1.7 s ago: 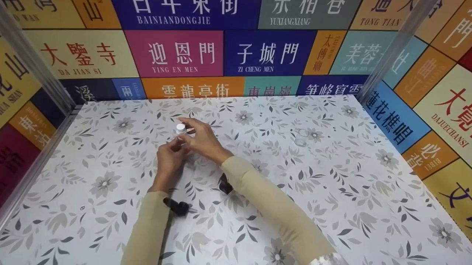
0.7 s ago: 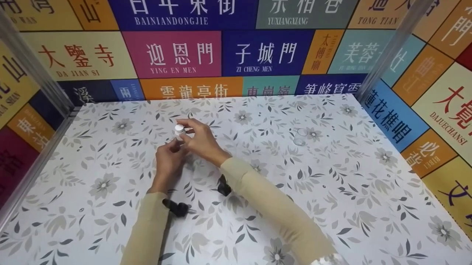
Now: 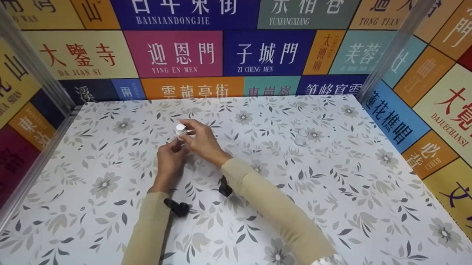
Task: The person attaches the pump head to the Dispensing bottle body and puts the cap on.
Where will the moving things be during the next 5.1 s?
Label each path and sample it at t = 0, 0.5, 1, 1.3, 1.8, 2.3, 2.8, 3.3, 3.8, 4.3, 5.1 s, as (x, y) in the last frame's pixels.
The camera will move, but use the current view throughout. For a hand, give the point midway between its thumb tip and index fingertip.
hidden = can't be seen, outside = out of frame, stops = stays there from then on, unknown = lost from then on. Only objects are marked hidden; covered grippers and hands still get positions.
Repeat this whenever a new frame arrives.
right hand: (185, 126) (184, 126) (184, 126) (184, 127) (185, 127) (197, 127) (209, 130) (224, 130) (241, 129) (260, 129) (287, 127)

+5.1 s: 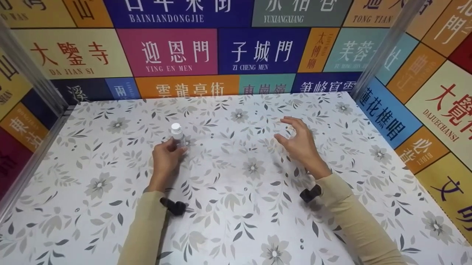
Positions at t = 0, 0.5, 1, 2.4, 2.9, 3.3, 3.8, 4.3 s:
right hand: (282, 124) (291, 124) (298, 125) (301, 130) (301, 129) (302, 128) (303, 127) (302, 123)

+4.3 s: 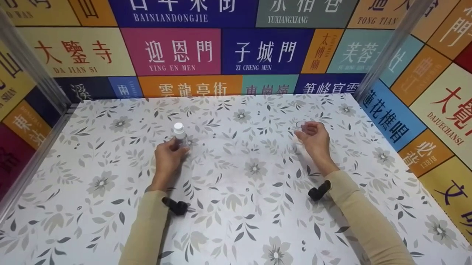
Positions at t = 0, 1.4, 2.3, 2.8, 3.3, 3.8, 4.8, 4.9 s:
clear plastic cap: (302, 129) (294, 124) (282, 127) (279, 127) (273, 127) (266, 125) (253, 124) (251, 124)
right hand: (305, 125) (296, 120) (282, 122) (278, 122) (272, 121) (268, 120) (255, 120) (253, 121)

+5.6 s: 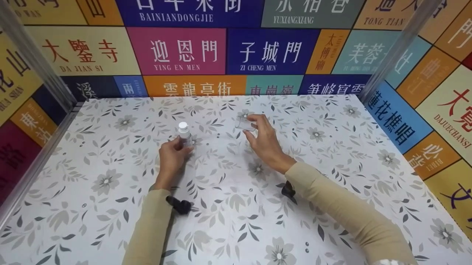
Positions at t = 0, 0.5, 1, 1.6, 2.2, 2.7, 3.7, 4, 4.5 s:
clear plastic cap: (246, 124) (240, 124) (233, 123) (226, 120) (212, 120) (205, 120) (190, 119) (185, 120) (183, 125)
right hand: (250, 121) (242, 121) (236, 120) (230, 117) (218, 117) (211, 115) (197, 114) (192, 114) (188, 116)

